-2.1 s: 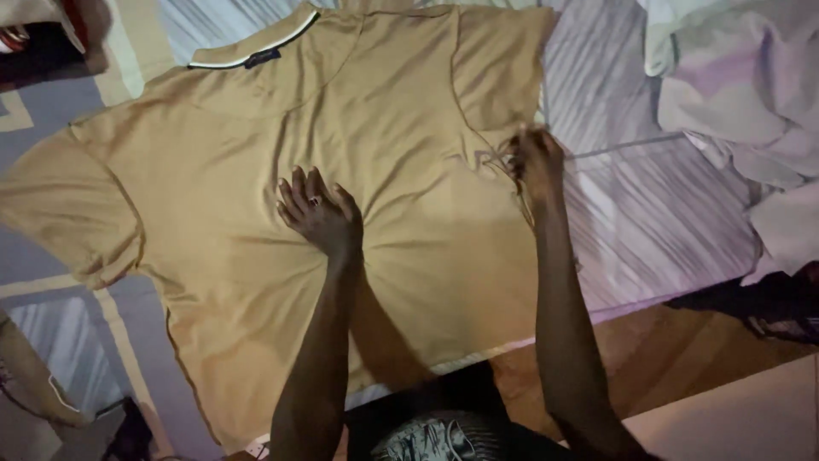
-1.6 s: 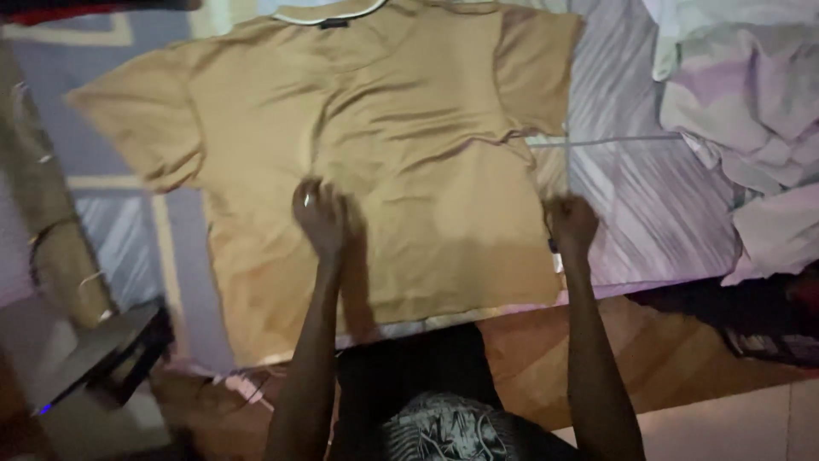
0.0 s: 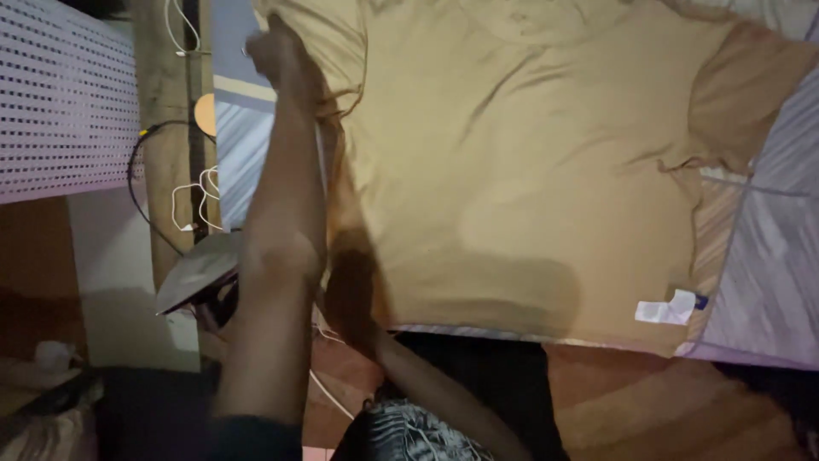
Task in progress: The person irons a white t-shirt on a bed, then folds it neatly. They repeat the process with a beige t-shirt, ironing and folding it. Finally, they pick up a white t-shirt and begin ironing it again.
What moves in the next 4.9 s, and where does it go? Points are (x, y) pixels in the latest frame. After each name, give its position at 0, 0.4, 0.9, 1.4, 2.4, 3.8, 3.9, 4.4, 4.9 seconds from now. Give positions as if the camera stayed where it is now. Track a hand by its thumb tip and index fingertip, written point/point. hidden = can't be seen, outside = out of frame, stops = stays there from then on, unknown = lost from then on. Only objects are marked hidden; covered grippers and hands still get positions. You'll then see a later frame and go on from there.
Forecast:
beige polo t-shirt: (512, 154) (516, 158) (561, 175) (551, 156) (533, 141) (554, 169) stops
left hand: (271, 13)/(275, 37) (286, 2)/(285, 5) unknown
right hand: (363, 271)/(372, 259) (358, 280)/(365, 251) (448, 305)/(453, 294) (492, 286)/(494, 284) (589, 13)/(605, 10) (449, 328)/(451, 279) (452, 334)/(451, 288) (445, 331)/(450, 286) (456, 321)/(455, 282)

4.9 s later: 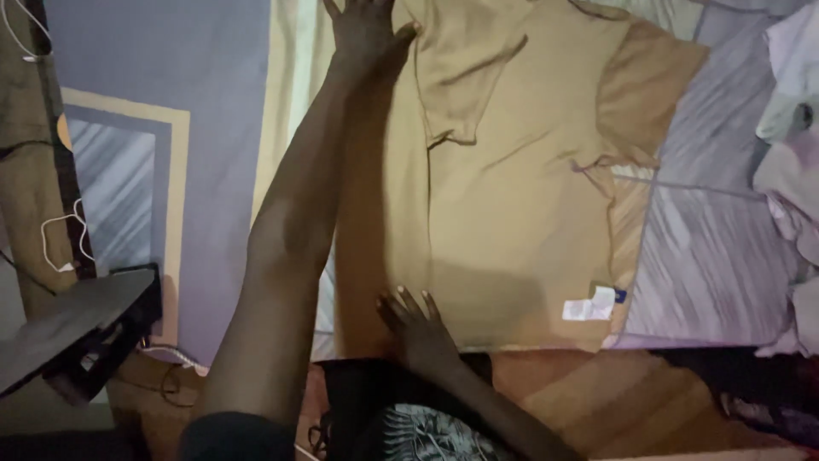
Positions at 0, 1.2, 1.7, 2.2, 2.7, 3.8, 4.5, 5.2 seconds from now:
beige polo t-shirt: (480, 166) (450, 179) (442, 183) (419, 177) (415, 197) (410, 172) (415, 161) (421, 160)
right hand: (385, 344)/(379, 303) (640, 60)/(651, 53) outside (536, 92)/(541, 102) (529, 118)/(531, 127) stops

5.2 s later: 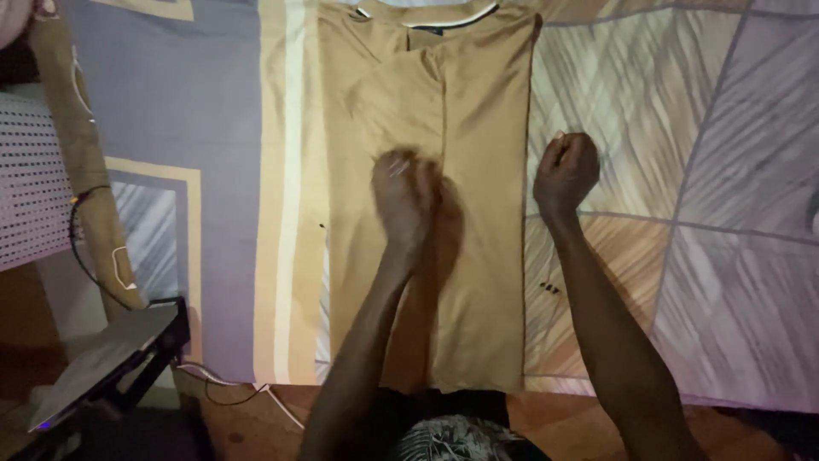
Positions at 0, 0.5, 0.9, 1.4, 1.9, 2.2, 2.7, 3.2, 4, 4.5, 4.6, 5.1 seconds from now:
beige polo t-shirt: (442, 199) (442, 199) (442, 199) (443, 199) (447, 218) (445, 206) (426, 262) (419, 300) (415, 376) (423, 448) (425, 427) (427, 266)
left hand: (420, 166)/(408, 152) (533, 74)/(530, 23) (435, 197)/(440, 192) (487, 343)/(459, 330) (403, 337)/(376, 324) (391, 308)/(369, 300) (349, 357)/(334, 328) (332, 381)/(341, 366) (313, 396)/(329, 387) outside outside (341, 242)/(326, 225)
right hand: (560, 135)/(563, 148) (558, 132)/(560, 147) (557, 125)/(561, 139) (517, 294)/(530, 290) (498, 338)/(512, 320) (497, 328)/(512, 305) (516, 349)/(532, 327) (514, 403)/(513, 382) (562, 440)/(561, 429) outside outside (543, 241)/(547, 239)

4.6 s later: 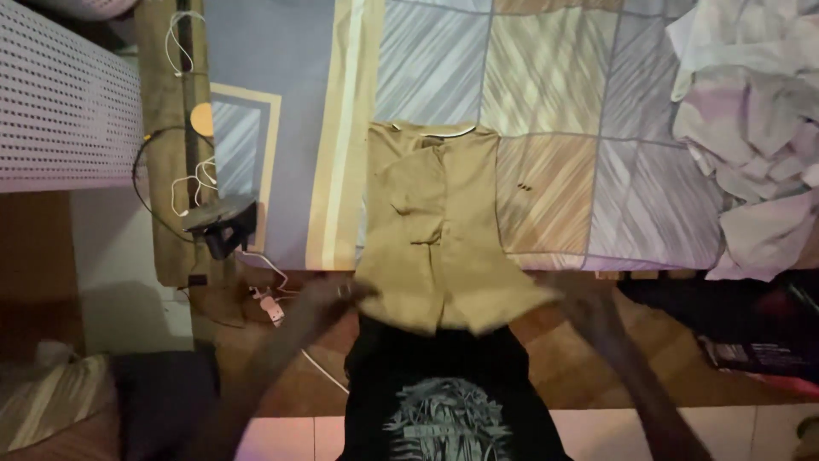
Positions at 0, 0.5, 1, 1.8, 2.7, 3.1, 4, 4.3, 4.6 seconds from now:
beige polo t-shirt: (435, 230) (426, 170) (422, 171) (418, 171) (418, 171) (418, 171) (413, 185) (414, 231) (410, 205)
left hand: (347, 286)/(369, 287) (362, 153)/(352, 138) (357, 233)/(349, 227) (383, 224)/(376, 213) (383, 133)/(360, 107) (389, 236)/(375, 204) (343, 255)/(356, 239) (344, 293)/(360, 285) (337, 244)/(342, 235)
right hand: (553, 291)/(544, 276) (507, 158)/(509, 160) (487, 228)/(493, 226) (464, 219)/(473, 203) (454, 136)/(475, 108) (431, 227)/(451, 193) (493, 257)/(474, 235) (504, 297)/(485, 278) (506, 237)/(504, 226)

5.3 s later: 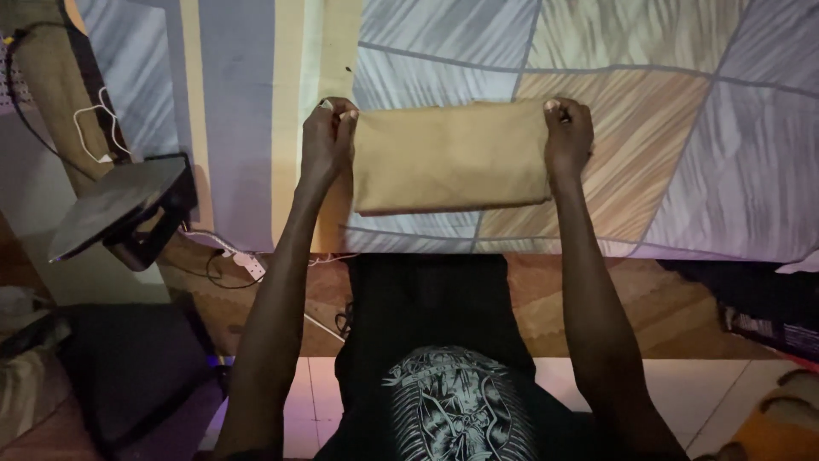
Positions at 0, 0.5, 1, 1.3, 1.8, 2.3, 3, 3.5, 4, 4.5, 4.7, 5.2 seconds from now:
beige polo t-shirt: (452, 156) (455, 156) (455, 156) (455, 156) (450, 151) (439, 135) outside outside stops
left hand: (353, 112)/(353, 112) (465, 174)/(460, 128) (397, 146)/(368, 109) (384, 153)/(351, 120) (359, 143)/(340, 152) (339, 120)/(327, 118) outside (369, 99)/(347, 53) (389, 141)/(369, 93) (502, 151)/(516, 119) (502, 159)/(521, 123) (505, 131)/(519, 106)
right hand: (548, 104)/(552, 104) (460, 150)/(465, 114) (499, 135)/(523, 91) (520, 132)/(551, 92) (531, 135)/(555, 138) (521, 124)/(538, 106) unknown

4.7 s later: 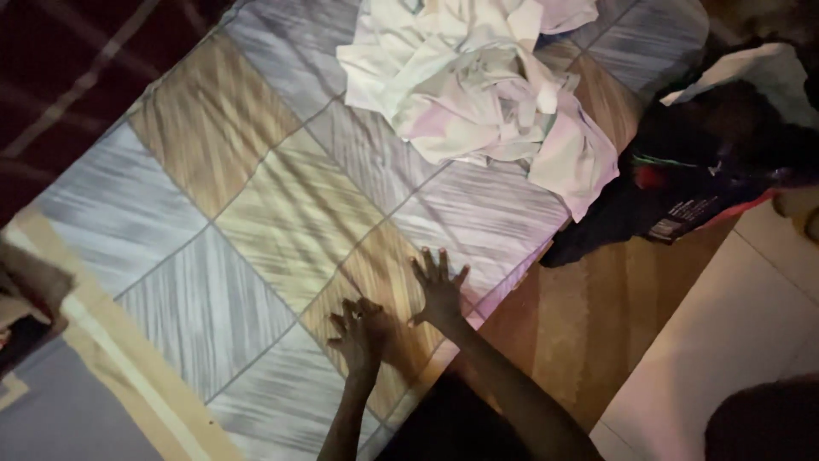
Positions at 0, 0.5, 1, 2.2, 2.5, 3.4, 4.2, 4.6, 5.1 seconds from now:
white t-shirt: (409, 36) (409, 36) (409, 36) outside (349, 144) outside outside outside outside
left hand: (379, 332)/(362, 303) (365, 309)/(355, 289) (353, 164)/(350, 162) outside (327, 239)/(261, 189) outside outside outside outside
right hand: (410, 327)/(414, 258) (426, 273)/(426, 224) (432, 239)/(430, 183) (420, 236)/(416, 175) (415, 248)/(408, 190) (344, 413)/(332, 408) (336, 429)/(336, 414) outside outside

